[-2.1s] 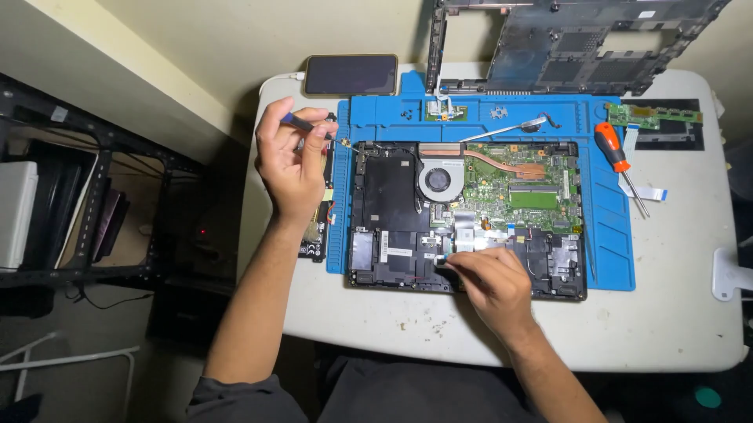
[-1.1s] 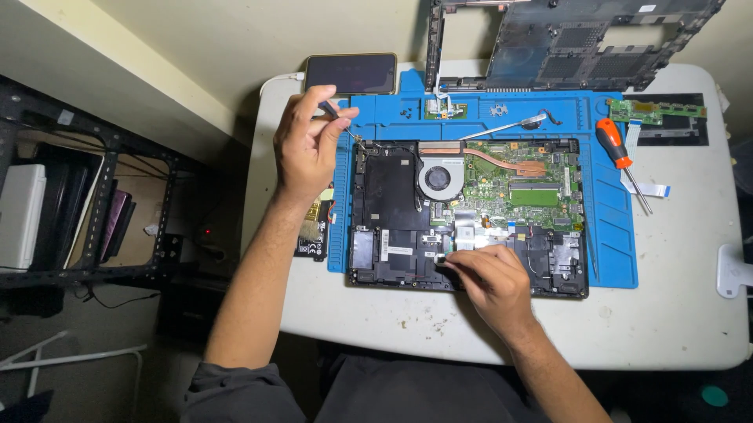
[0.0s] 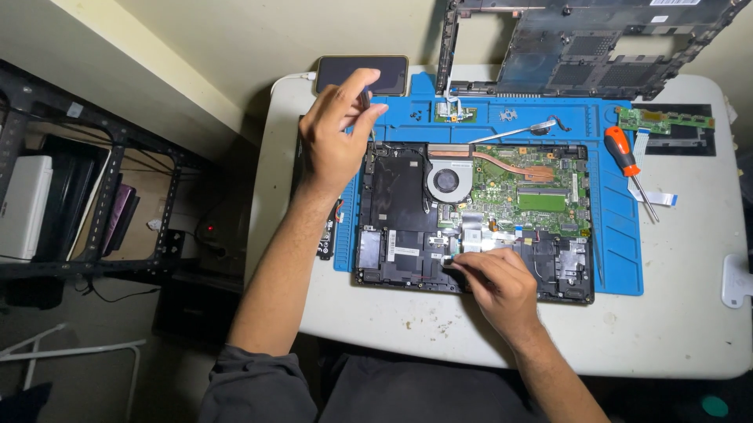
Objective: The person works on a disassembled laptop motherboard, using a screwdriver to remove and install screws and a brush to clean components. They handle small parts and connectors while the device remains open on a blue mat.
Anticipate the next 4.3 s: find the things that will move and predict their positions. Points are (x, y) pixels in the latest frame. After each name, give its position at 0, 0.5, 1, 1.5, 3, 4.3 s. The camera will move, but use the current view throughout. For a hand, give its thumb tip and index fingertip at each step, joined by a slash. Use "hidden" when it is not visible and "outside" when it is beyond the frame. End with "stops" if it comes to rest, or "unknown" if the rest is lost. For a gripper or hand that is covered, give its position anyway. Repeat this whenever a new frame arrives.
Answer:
black precision screwdriver with blue cap: (368, 115) (368, 111) (368, 110) (369, 108) (346, 127) (378, 208)
left hand: (380, 102)/(373, 76) (385, 103)/(374, 73) (377, 102)/(373, 72) (366, 100)/(373, 69) (349, 118)/(316, 89) (345, 209)/(277, 189)
right hand: (454, 267)/(457, 260) (456, 266)/(458, 262) (456, 266)/(458, 261) (456, 266)/(457, 260) (470, 262)/(472, 256) (450, 268)/(470, 220)

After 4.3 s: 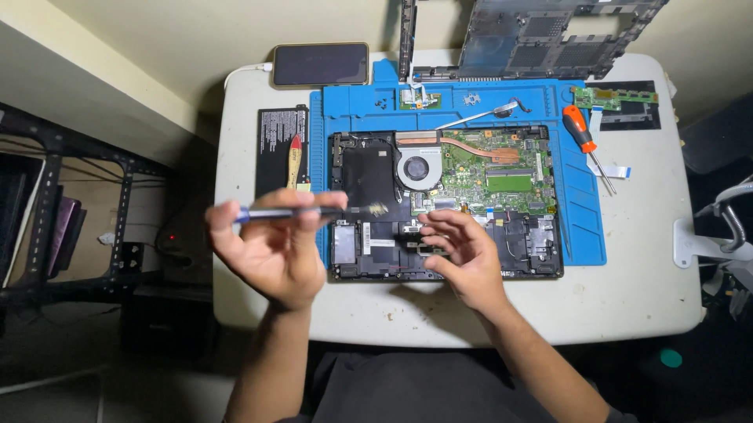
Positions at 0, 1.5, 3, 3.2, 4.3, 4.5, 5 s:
black precision screwdriver with blue cap: (339, 210) (346, 109) (341, 95) (339, 93) (327, 89) stops
left hand: (304, 214)/(226, 200) (343, 95)/(356, 63) (334, 90)/(346, 55) (349, 83)/(341, 61) (338, 83)/(326, 56) stops
right hand: (419, 263)/(435, 214) (383, 170)/(380, 139) (343, 104)/(335, 102) (338, 104)/(353, 105) (332, 104)/(333, 116) (331, 102)/(334, 116) (330, 106)/(328, 112)

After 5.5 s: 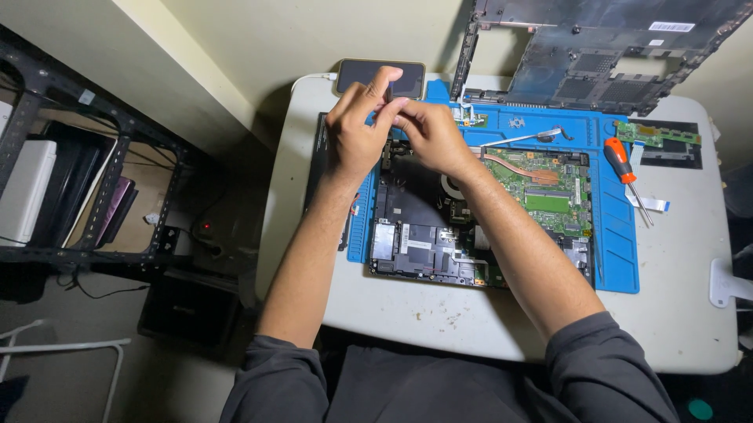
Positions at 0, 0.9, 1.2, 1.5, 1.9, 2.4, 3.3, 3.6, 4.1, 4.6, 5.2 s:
black precision screwdriver with blue cap: (388, 100) (393, 97) (435, 174) (486, 235) (632, 226) (622, 221) stops
small circuit board with white ribbon cable: (462, 105) (462, 105) (462, 105) (462, 105) (462, 105) (462, 105) (462, 105) (462, 105) (467, 120) (474, 116) (568, 234)
left hand: (400, 95)/(395, 72) (403, 96)/(406, 72) (459, 179)/(444, 169) (469, 247)/(448, 212) (458, 222)/(450, 209) (350, 210)/(353, 203) (354, 210)/(335, 198) (355, 213)/(337, 201) (352, 219)/(337, 207) (351, 217)/(335, 206) (547, 267)/(546, 244)
right hand: (389, 115)/(377, 110) (394, 114)/(389, 111) (451, 171)/(445, 162) (510, 240)/(501, 227) (640, 238)/(645, 229) (624, 234)/(630, 228) (616, 213)/(633, 202) (523, 160)/(528, 151) (474, 129)/(477, 124) (481, 126)/(494, 112) (582, 263)/(596, 247)

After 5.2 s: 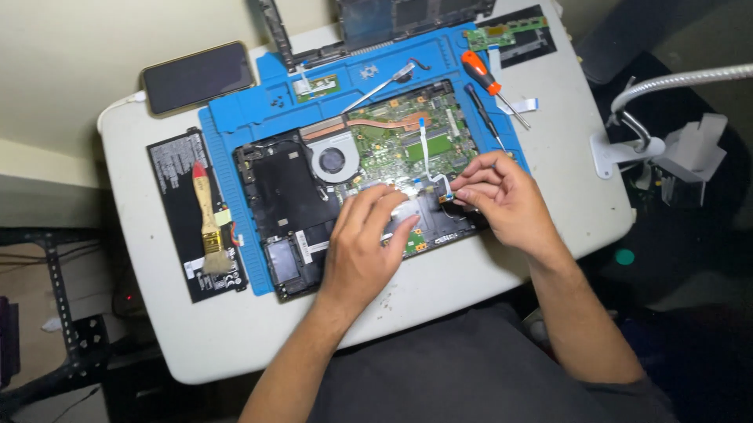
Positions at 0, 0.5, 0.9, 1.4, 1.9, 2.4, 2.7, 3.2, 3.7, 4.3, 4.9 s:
black precision screwdriver with blue cap: (489, 125) (489, 125) (489, 125) (489, 125) (489, 125) (489, 125) (489, 125) (487, 134) (389, 243) (353, 271) (361, 266)
small circuit board with white ribbon cable: (432, 174) (461, 230) (458, 230) (455, 224) (456, 222) (440, 208) stops
left hand: (416, 218)/(405, 197) (462, 235)/(463, 225) (459, 228)/(459, 227) (456, 230)/(462, 212) (455, 228)/(463, 210) (444, 218)/(452, 199) (398, 226)/(397, 212) (389, 233)/(386, 220) (378, 242)/(379, 240) (335, 276)/(332, 273) (338, 271)/(336, 268)
right hand: (459, 193)/(466, 172) (472, 239)/(474, 223) (500, 241)/(502, 236) (480, 249)/(477, 239) (481, 249)/(476, 238) (477, 253)/(474, 239) (514, 189)/(519, 176) (489, 143)/(496, 136) (402, 237)/(398, 237) (422, 245)/(420, 239) (421, 241)/(419, 244)

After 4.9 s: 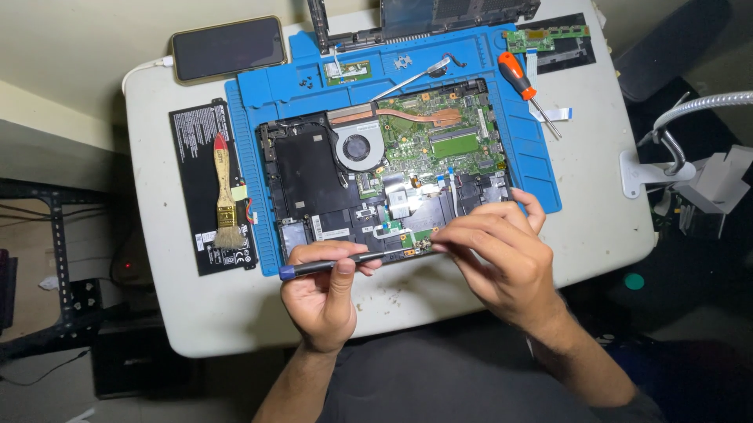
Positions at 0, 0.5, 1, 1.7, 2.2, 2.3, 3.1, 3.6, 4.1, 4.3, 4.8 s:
black precision screwdriver with blue cap: (367, 256) (370, 258) (363, 282) (364, 277) (375, 243) (384, 240) (427, 201) (502, 187) (497, 185) (498, 187) (526, 204)
left hand: (345, 260)/(342, 256) (347, 260)/(347, 257) (306, 307)/(294, 298) (319, 297)/(311, 292) (353, 249)/(346, 244) (364, 246)/(357, 245) (418, 191)/(415, 188) (515, 190)/(500, 186) (508, 194)/(494, 191) (510, 195)/(496, 193) (517, 209)/(534, 195)
right hand: (439, 238)/(436, 241) (436, 249)/(443, 252) (480, 236)/(481, 237) (462, 236)/(465, 238) (455, 223)/(456, 221) (459, 220)/(461, 219) (483, 211)/(479, 197) (487, 213)/(482, 212) (482, 211)/(478, 213) (481, 211)/(477, 214) (541, 221)/(542, 162)

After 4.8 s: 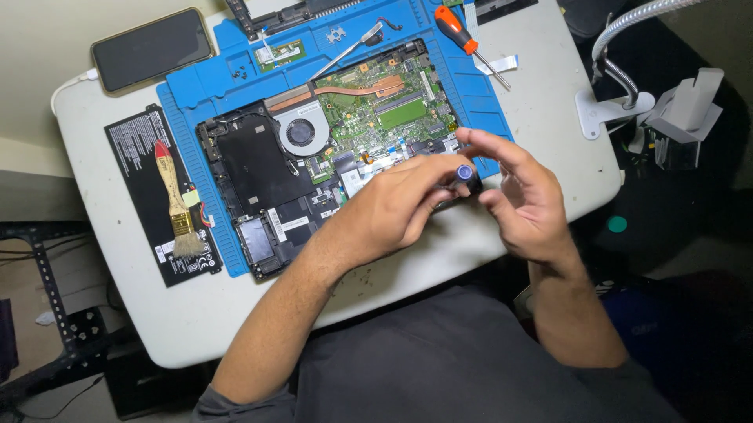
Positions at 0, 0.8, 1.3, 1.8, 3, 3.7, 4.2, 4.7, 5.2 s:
black precision screwdriver with blue cap: (454, 183) (457, 194) (464, 198) (463, 202) (225, 264) (267, 286) (271, 286) stops
left hand: (454, 187)/(469, 171) (469, 212)/(463, 188) (463, 207)/(471, 192) (457, 200)/(470, 202) (175, 272)/(176, 274) (231, 297)/(225, 300) (236, 291)/(236, 304) (236, 293)/(239, 299) (238, 296)/(247, 303)
right hand: (480, 196)/(475, 134) (442, 199)/(475, 176) (442, 212)/(482, 185) (458, 198)/(467, 190) (451, 168)/(445, 160) (358, 246)/(351, 248) (363, 238)/(357, 239) (365, 235)/(358, 239) (375, 233)/(364, 234)

